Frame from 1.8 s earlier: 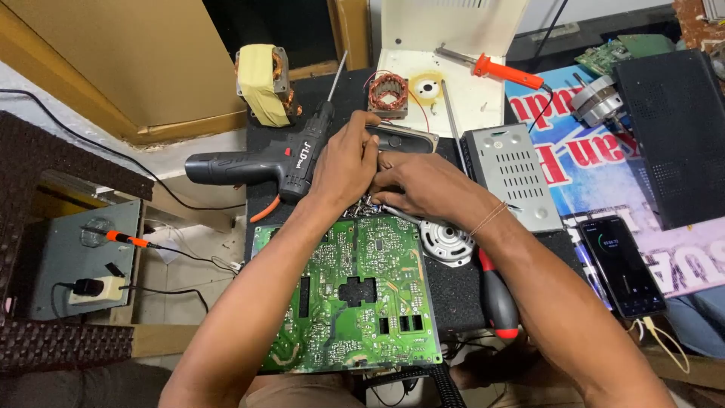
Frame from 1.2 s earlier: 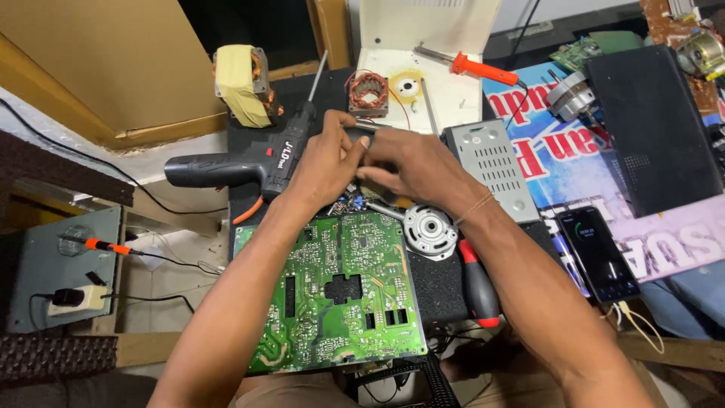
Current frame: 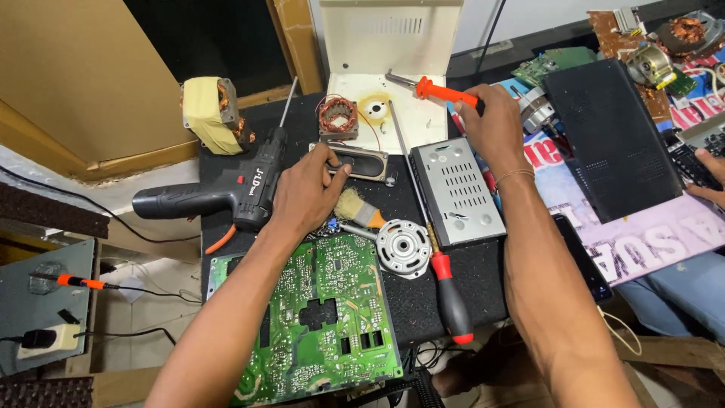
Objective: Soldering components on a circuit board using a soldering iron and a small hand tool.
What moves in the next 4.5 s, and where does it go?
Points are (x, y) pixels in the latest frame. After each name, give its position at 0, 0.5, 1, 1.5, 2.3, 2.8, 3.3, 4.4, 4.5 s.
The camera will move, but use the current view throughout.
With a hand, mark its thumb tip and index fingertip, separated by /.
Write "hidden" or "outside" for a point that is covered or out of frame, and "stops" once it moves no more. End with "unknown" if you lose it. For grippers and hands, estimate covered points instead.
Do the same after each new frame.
orange-handled soldering iron: (433, 91) (441, 70) (392, 88) (305, 147) (299, 141) (313, 141) (352, 131) (355, 161) (355, 161)
small oblong speaker: (352, 163) (353, 163) (357, 161) hidden hidden hidden (339, 169) stops
bunch of small electronic components: (328, 227) (328, 227) (328, 227) (328, 227) (328, 227) (328, 227) (328, 227) (317, 217) (316, 218)
left hand: (346, 167)/(333, 168) (347, 168)/(337, 168) (342, 151)/(345, 149) (311, 137)/(350, 136) (334, 145)/(344, 177) (362, 142)/(358, 129) (382, 216)/(388, 196) (324, 221)/(317, 203) (322, 219)/(314, 205)
right hand: (460, 103)/(465, 98) (469, 79)/(465, 61) (419, 121)/(409, 107) (350, 166)/(339, 150) (336, 164)/(347, 182) (374, 126)/(356, 145) (397, 113)/(393, 127) (384, 125)/(372, 141) (383, 124)/(370, 141)

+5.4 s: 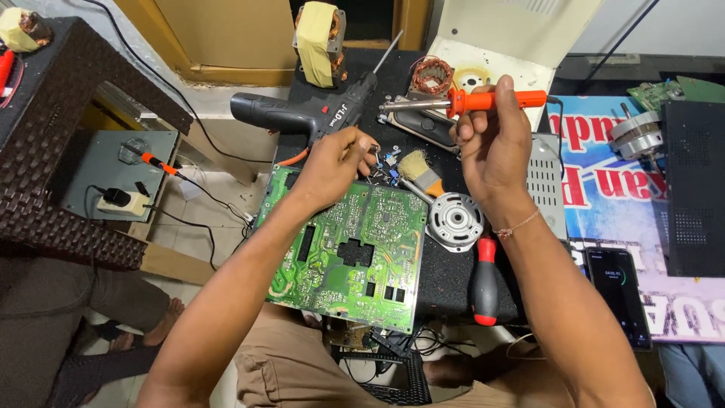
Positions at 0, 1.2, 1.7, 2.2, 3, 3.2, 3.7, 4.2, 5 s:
left hand: (367, 143)/(376, 150) (395, 182)/(396, 152) (389, 175)/(392, 161) (396, 181)/(385, 149) (384, 158)/(388, 147) (395, 174)/(395, 142) (400, 184)/(407, 152) (397, 176)/(391, 173) (409, 183)/(409, 182)

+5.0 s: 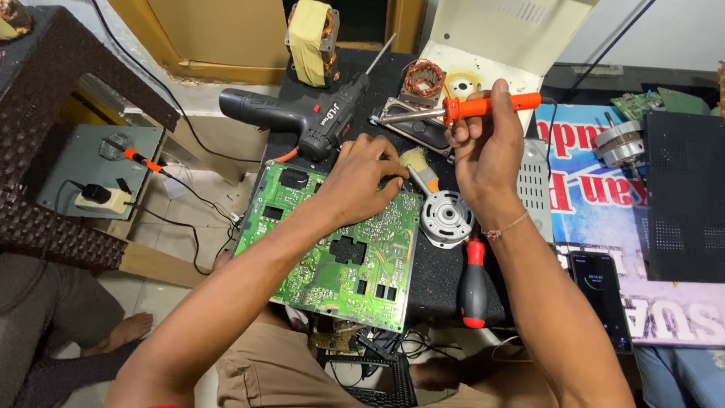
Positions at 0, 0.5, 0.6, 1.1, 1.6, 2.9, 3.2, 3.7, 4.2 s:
large green circuit board: (332, 247) (332, 247) (332, 247) (332, 247) (332, 247) (338, 250) (341, 253) (348, 247) (348, 247)
left hand: (400, 183)/(400, 182) (398, 173)/(392, 179) (388, 145)/(382, 156) (373, 171)/(365, 142) (373, 172)/(370, 160) (375, 177)/(352, 175) (374, 182)/(363, 174) (368, 158)/(372, 146) (381, 163)/(378, 159)

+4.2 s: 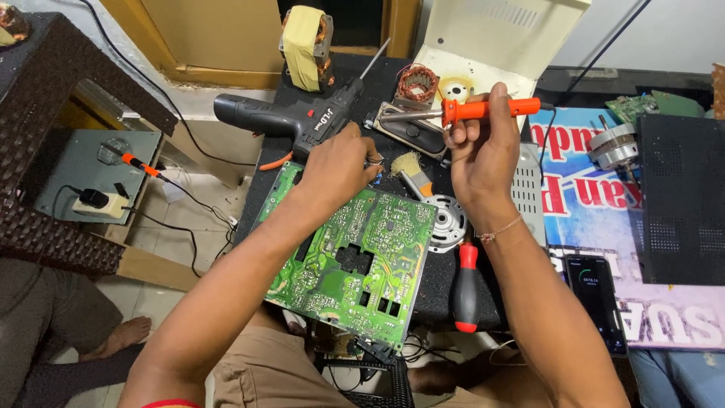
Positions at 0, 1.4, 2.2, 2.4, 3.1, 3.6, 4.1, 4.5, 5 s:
orange-handled soldering iron: (460, 110) (474, 99) (462, 105) (460, 105) (455, 106) stops
large green circuit board: (339, 256) (339, 256) (339, 256) (339, 256) (339, 256) (339, 256) (336, 259) (332, 268) (330, 282)
bunch of small electronic components: (374, 170) (360, 154) (372, 162) (372, 161) (366, 161) stops
left hand: (374, 169)/(371, 164) (430, 181)/(443, 163) (372, 175)/(366, 150) (365, 169)/(365, 155) (348, 164)/(344, 165) (353, 169)/(350, 160) (338, 177)/(337, 182) (324, 173)/(316, 181) (335, 188)/(329, 199)
right hand: (506, 92)/(473, 103) (518, 89)/(489, 92) (506, 90)/(478, 97) (506, 91)/(478, 98) (500, 92)/(473, 97) stops

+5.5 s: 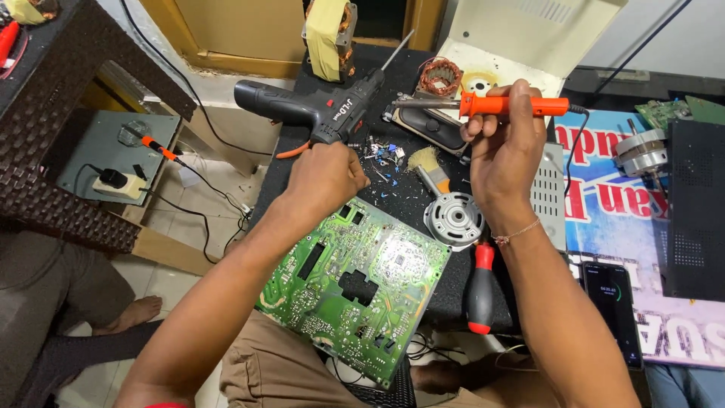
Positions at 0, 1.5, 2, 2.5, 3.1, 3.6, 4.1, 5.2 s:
orange-handled soldering iron: (478, 105) (477, 106) (478, 105) (476, 104) (473, 102) (466, 103) stops
large green circuit board: (344, 279) (329, 270) (329, 270) (328, 268) (341, 251) stops
left hand: (359, 178)/(358, 186) (354, 179)/(342, 181) (365, 218)/(354, 188) (348, 209)/(336, 194) (362, 186)/(360, 178) (388, 186)/(375, 178) (389, 178)/(383, 170) (383, 171)/(382, 147)
right hand: (527, 88)/(497, 93) (521, 88)/(497, 100) (522, 86)/(498, 98) (526, 88)/(495, 94) (522, 86)/(490, 91) (507, 90)/(479, 93) (498, 93)/(475, 91) (504, 90)/(480, 87)

